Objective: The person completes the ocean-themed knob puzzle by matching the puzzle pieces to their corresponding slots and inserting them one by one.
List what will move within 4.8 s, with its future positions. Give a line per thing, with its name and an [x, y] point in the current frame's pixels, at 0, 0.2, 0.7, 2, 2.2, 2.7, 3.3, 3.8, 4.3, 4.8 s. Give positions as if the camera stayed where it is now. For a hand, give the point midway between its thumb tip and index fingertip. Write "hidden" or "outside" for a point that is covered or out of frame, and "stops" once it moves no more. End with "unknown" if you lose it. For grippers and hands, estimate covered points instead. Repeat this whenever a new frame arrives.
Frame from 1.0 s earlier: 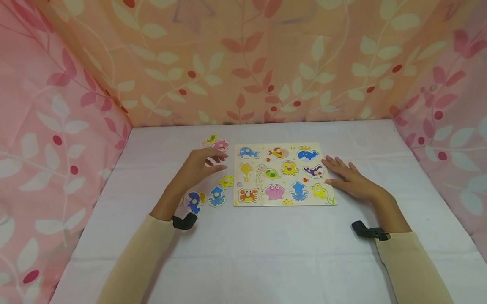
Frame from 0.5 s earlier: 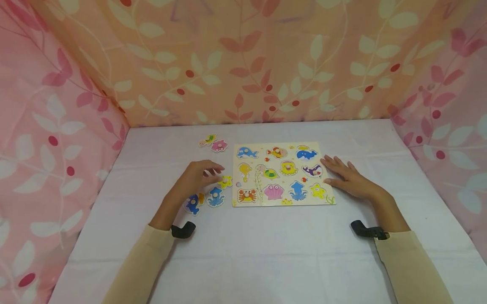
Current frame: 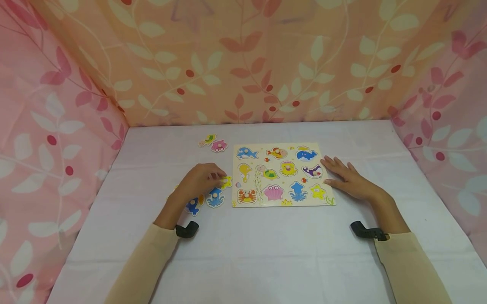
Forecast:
yellow starfish puzzle piece: [227, 182] [227, 182] [226, 182] [228, 182] [230, 182] [249, 184] [289, 189] [306, 192] [318, 191] [319, 191]
left hand: [224, 181] [224, 181] [225, 182] [226, 182] [227, 181] [247, 187] [288, 191] [306, 193] [315, 190] [318, 190]

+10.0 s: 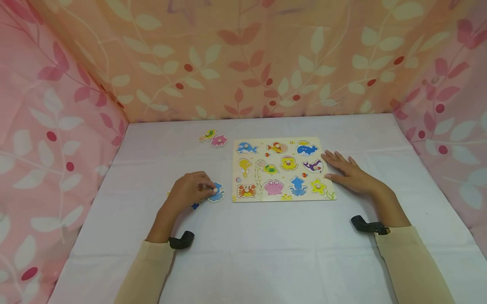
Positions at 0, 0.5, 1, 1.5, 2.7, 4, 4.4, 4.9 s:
blue squid puzzle piece: [215, 192] [218, 190] [228, 188] [255, 186] [293, 186] [299, 187] stops
left hand: [215, 191] [216, 190] [227, 187] [254, 185] [293, 186] [299, 185] stops

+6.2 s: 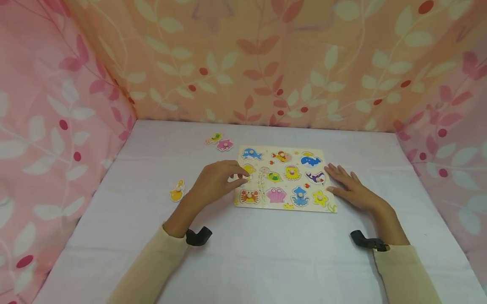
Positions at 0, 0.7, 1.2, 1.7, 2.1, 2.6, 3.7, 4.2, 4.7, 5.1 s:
blue whale puzzle piece: [196, 198] [196, 198] [196, 198] [196, 198] [196, 199] [196, 199] [197, 199] [202, 197] [226, 182] [253, 175]
left hand: [246, 181] [206, 182] [186, 191] [189, 200] [194, 205] [193, 201] [194, 199] [198, 198] [223, 183] [251, 175]

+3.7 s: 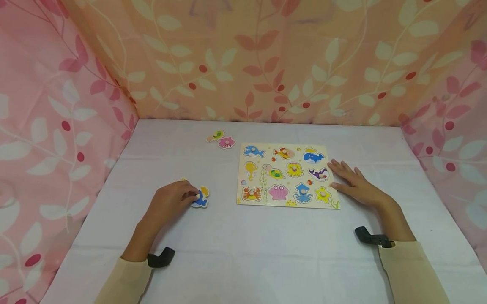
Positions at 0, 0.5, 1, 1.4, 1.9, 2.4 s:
blue whale puzzle piece: [199, 198] [204, 195] [228, 180] [255, 172] [279, 163] [296, 156]
left hand: [196, 198] [200, 197] [225, 181] [252, 173] [277, 162] [295, 155]

